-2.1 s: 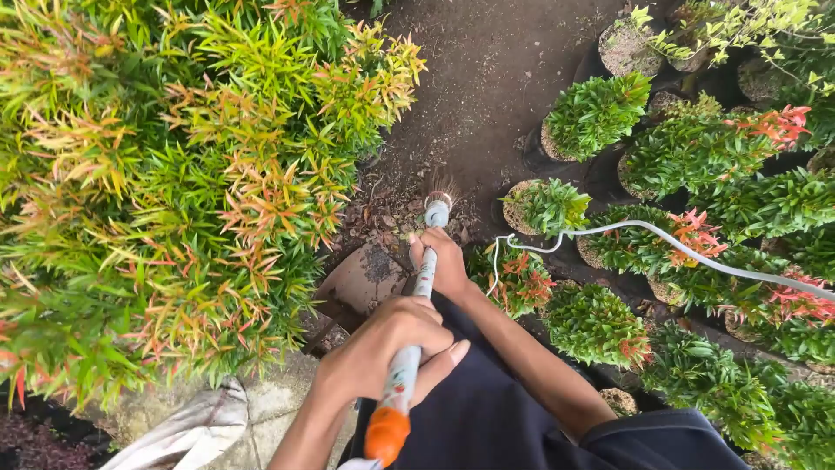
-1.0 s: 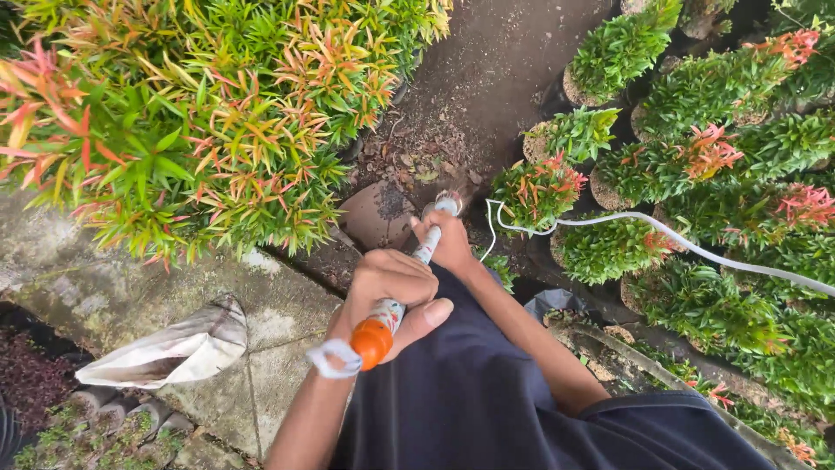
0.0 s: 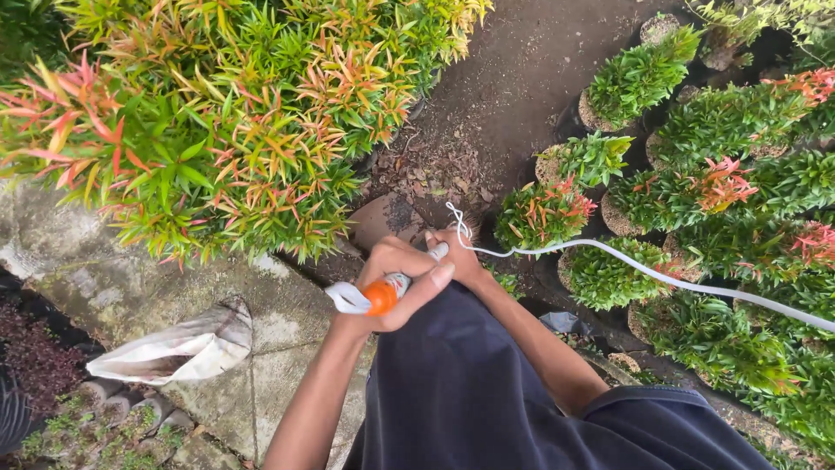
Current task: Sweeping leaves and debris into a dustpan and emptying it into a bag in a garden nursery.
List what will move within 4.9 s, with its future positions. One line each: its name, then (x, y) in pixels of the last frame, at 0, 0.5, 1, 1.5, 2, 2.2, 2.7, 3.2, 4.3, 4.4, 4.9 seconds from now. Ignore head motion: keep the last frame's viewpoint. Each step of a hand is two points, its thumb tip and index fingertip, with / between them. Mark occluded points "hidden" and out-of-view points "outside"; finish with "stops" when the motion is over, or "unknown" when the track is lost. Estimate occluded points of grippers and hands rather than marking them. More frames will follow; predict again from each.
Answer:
stick broom with patterned handle and orange cap: (434, 255) (457, 158) (457, 174) (459, 200) (435, 192) (439, 176) (463, 198) (471, 189) (491, 186) (482, 186) (494, 172)
left hand: (445, 266)/(409, 309) (532, 82)/(451, 118) (510, 120)/(463, 145) (491, 129)/(439, 162) (482, 162)/(429, 182) (498, 155)/(434, 175) (510, 197)/(458, 209) (532, 197)/(470, 214) (528, 182)/(486, 203) (521, 174)/(477, 195) (560, 158)/(499, 179)
right hand: (424, 244)/(435, 252) (429, 176)/(447, 196) (434, 180)/(449, 200) (435, 226)/(449, 239) (420, 212)/(423, 217) (412, 184)/(432, 201) (445, 193)/(460, 211) (450, 177)/(471, 199) (473, 182)/(483, 199) (459, 184)/(474, 203) (469, 163)/(484, 188)

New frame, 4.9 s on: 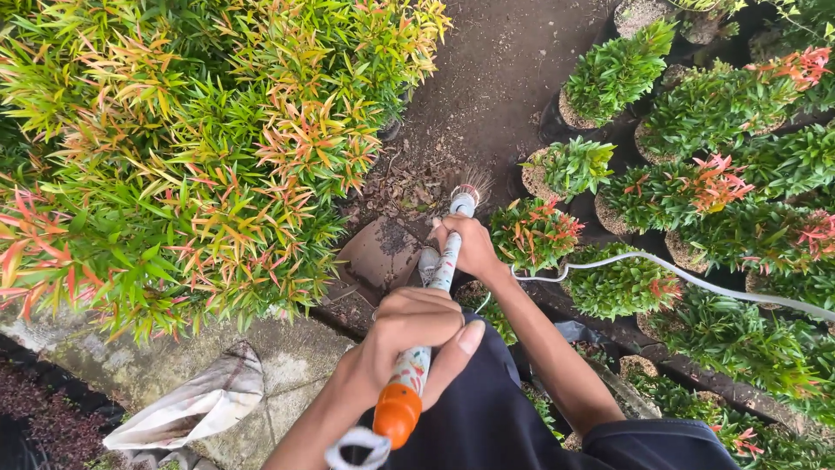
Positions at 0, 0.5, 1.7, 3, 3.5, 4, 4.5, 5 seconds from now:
stick broom with patterned handle and orange cap: (447, 261) (427, 260) (426, 206) (419, 256) (417, 267) (420, 277) (432, 264) (425, 264)
left hand: (481, 325)/(419, 350) (467, 316)/(408, 338) (425, 263)/(404, 301) (507, 381)/(487, 381) (529, 334)/(534, 339) (520, 400)/(497, 395) (567, 324)/(563, 337) (512, 379)/(520, 391)
right hand: (434, 222)/(453, 246) (410, 228)/(432, 245) (424, 172)/(430, 173) (421, 231)/(413, 229) (405, 257)/(394, 255) (416, 254)/(411, 256) (412, 253)/(403, 251) (423, 239)/(415, 242)

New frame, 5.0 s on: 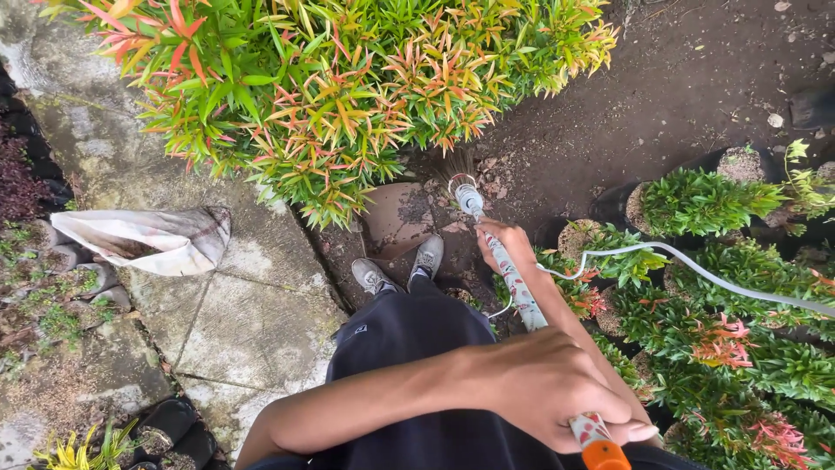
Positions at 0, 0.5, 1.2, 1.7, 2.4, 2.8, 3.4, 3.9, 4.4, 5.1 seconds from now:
stick broom with patterned handle and orange cap: (504, 262) (480, 257) (501, 254) (515, 249) (498, 249) (510, 261) (501, 249) (591, 228) (586, 220) (513, 258)
left hand: (589, 417)/(596, 432) (570, 372)/(571, 385) (620, 404)/(600, 407) (655, 431)/(598, 411) (592, 388)/(578, 388) (664, 449)/(612, 426) (620, 398)/(547, 341) (726, 399)/(702, 413) (667, 325)/(608, 316) (705, 412)/(717, 427)
right hand: (484, 234)/(475, 232) (456, 231)/(442, 224) (467, 223)/(461, 219) (484, 218)/(478, 213) (489, 230)/(460, 215) (487, 249)/(469, 235) (454, 219)/(473, 240) (548, 187)/(546, 208) (562, 185)/(562, 211) (480, 223)/(482, 251)

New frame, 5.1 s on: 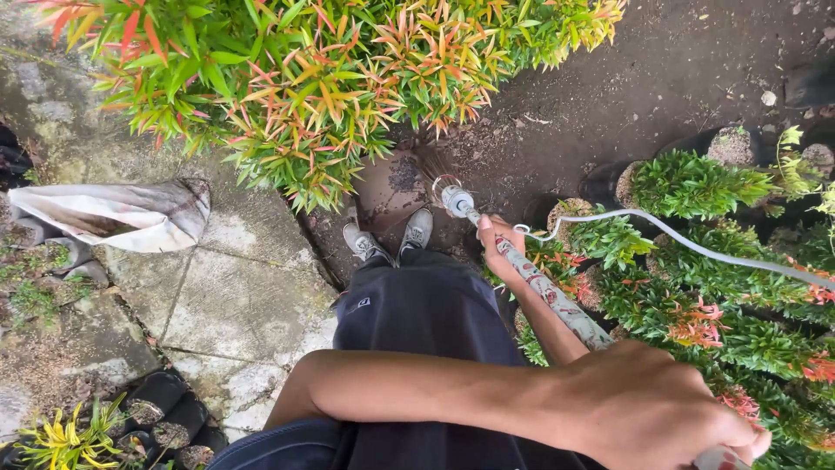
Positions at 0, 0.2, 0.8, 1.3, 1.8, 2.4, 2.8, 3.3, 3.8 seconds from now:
stick broom with patterned handle and orange cap: (522, 265) (518, 277) (534, 271) (501, 302) (603, 293) (575, 275) (596, 294) (566, 281) (613, 283)
left hand: (720, 452)/(728, 462) outside (668, 425)/(680, 422) outside outside outside outside/(781, 463) outside (723, 435)/(692, 429)
right hand: (484, 219)/(484, 246) (480, 224)/(483, 258) (493, 222)/(496, 249) (459, 258)/(471, 286) (567, 239)/(560, 268) (539, 223)/(530, 253) (563, 254)/(545, 280) (527, 235)/(519, 257) (568, 238)/(553, 258)

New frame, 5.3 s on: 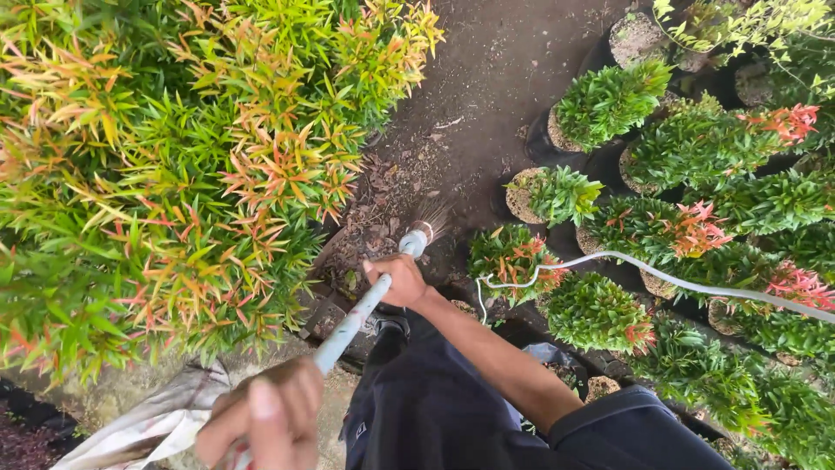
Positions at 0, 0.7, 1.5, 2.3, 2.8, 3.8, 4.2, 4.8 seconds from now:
stick broom with patterned handle and orange cap: (373, 295) (388, 266) (407, 269) (372, 293) (353, 319) (453, 246) (414, 299) (384, 341)
left hand: (284, 387)/(290, 444) (376, 285)/(357, 325) (364, 291)/(347, 346) (284, 409)/(272, 461) (314, 410)/(272, 453) (496, 355)/(468, 377) (547, 418)/(528, 428) outside/(640, 462)
right hand: (373, 275)/(382, 287) (379, 239)/(392, 266) (399, 243)/(415, 268) (376, 247)/(391, 275) (349, 285)/(369, 308) (441, 193)/(446, 214) (396, 252)/(417, 274) (370, 297)/(394, 322)

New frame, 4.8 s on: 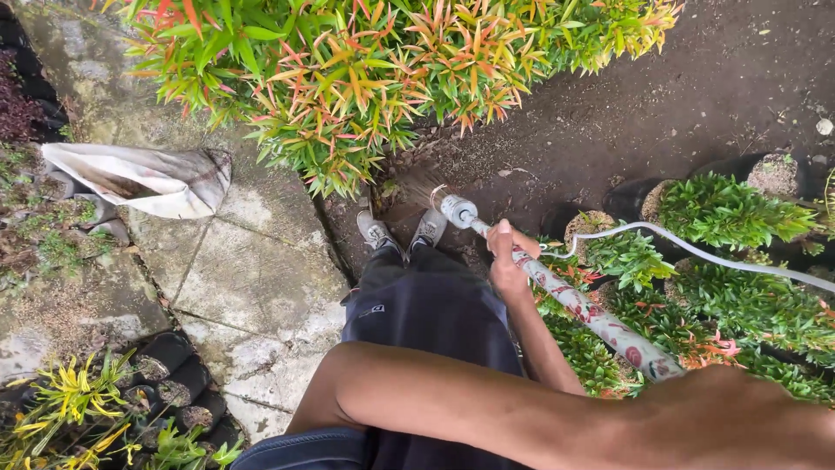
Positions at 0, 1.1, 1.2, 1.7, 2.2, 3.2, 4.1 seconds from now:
stick broom with patterned handle and orange cap: (532, 268) (556, 282) (572, 278) (578, 277) (560, 287) (545, 238) (554, 258)
left hand: outside outside outside outside/(737, 469) outside (709, 355)/(631, 370) (747, 468)/(731, 457)
right hand: (505, 222)/(503, 257) (528, 234)/(518, 262) (547, 229)/(534, 255) (550, 233)/(535, 250) (520, 242)/(539, 269) (496, 185)/(510, 211) (522, 219)/(532, 250)

